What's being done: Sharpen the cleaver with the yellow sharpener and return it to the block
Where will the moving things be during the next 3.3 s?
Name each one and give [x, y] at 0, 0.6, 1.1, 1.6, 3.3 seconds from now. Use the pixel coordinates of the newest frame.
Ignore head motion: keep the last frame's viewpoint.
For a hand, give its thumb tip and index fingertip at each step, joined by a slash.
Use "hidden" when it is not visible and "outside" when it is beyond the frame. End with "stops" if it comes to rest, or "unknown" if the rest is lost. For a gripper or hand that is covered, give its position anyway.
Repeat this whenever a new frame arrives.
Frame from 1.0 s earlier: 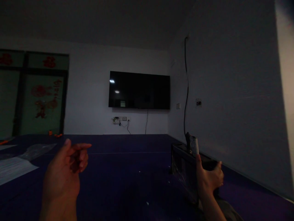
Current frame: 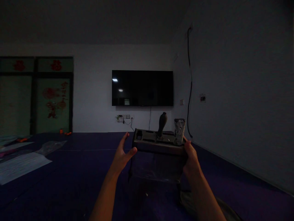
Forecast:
black knife block: [157, 157] [124, 159] [109, 163] [106, 165] [110, 167]
steel cleaver: [180, 131] [140, 124] [120, 132] [117, 134] [118, 135]
yellow and dark gray cloth (sharpener): [216, 207] [216, 207] [205, 206] [200, 205] [158, 209]
left hand: [134, 147]/[128, 134] [113, 143]/[104, 137] [103, 152]/[92, 151] [101, 155]/[88, 155] [120, 131]/[119, 133]
right hand: [186, 140]/[179, 134] [170, 144]/[169, 140] unknown

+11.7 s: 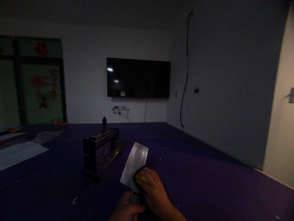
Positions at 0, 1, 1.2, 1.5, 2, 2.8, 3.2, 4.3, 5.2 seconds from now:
steel cleaver: [134, 168] [135, 168] [137, 169] [140, 171] [141, 173] [139, 171] [138, 170] [136, 169] [132, 167]
yellow and dark gray cloth (sharpener): [142, 177] [139, 193] [142, 193] [148, 193] [155, 186] [150, 184] [147, 188] [145, 177] [137, 187]
left hand: [142, 208]/[137, 200] [147, 209]/[142, 208] [146, 210]/[140, 206] [145, 214]/[140, 203] [145, 219]/[138, 209] [144, 215]/[138, 204] [144, 212]/[137, 202] [145, 208]/[138, 204] [143, 203]/[139, 200]
right hand: [144, 188]/[134, 180] [138, 189]/[134, 189] [142, 186]/[137, 187] [152, 183]/[141, 178] [160, 176]/[149, 167] [155, 178]/[145, 171] [152, 181]/[142, 177] [153, 187]/[141, 171] [143, 195]/[133, 195]

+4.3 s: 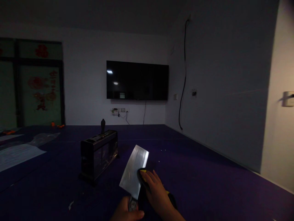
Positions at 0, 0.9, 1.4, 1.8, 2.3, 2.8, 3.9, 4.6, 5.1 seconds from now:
steel cleaver: [134, 173] [130, 170] [133, 171] [136, 174] [139, 176] stops
yellow and dark gray cloth (sharpener): [143, 180] [135, 191] [137, 188] [144, 182] [151, 174] [158, 171] [156, 170] [151, 172] [151, 173]
left hand: [142, 213]/[135, 209] [141, 207]/[137, 205] [141, 211]/[136, 205] [142, 215]/[135, 207] outside/[136, 213] outside/[136, 213] stops
right hand: [151, 191]/[139, 174] [141, 199]/[131, 199] [144, 194]/[133, 189] [148, 185]/[138, 178] [159, 181]/[147, 168] [163, 174]/[156, 161] [163, 178]/[156, 162] [158, 184]/[149, 166] [157, 184]/[148, 166]

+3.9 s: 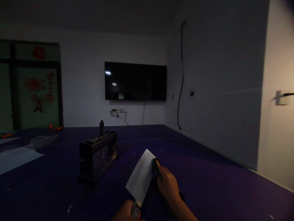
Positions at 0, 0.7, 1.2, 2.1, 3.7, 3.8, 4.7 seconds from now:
yellow and dark gray cloth (sharpener): [156, 171] [150, 173] [150, 173] [153, 171] [151, 178] [150, 178] [145, 179]
right hand: [162, 178]/[155, 162] [157, 184]/[148, 166] [157, 184]/[148, 167] [159, 180]/[151, 163] [157, 176]/[148, 164] [156, 176]/[147, 165] [151, 179]/[141, 172]

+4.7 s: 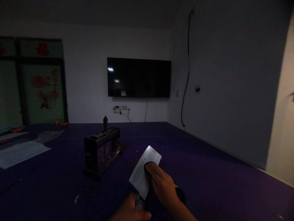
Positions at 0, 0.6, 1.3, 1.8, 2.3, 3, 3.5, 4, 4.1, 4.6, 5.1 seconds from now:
yellow and dark gray cloth (sharpener): [149, 174] [160, 171] [151, 172] [145, 176] [142, 181] [141, 181] [148, 171] [139, 180] [140, 180] [141, 176] [146, 172]
left hand: [148, 217]/[142, 203] [148, 220]/[141, 209] [147, 216]/[140, 204] [148, 215]/[144, 209] [153, 214]/[149, 209] [154, 212]/[150, 208] [145, 217]/[142, 203] [149, 210]/[148, 198] [148, 209]/[148, 195] [150, 215]/[146, 213] [146, 214]/[143, 210]
right hand: [155, 175]/[144, 167] [163, 167]/[156, 157] [157, 174]/[148, 165] [151, 183]/[141, 175] [147, 192]/[135, 187] [145, 194]/[134, 188] [155, 179]/[144, 169] [142, 195]/[131, 189] [141, 194]/[131, 189] [149, 186]/[136, 178] [153, 181]/[141, 171]

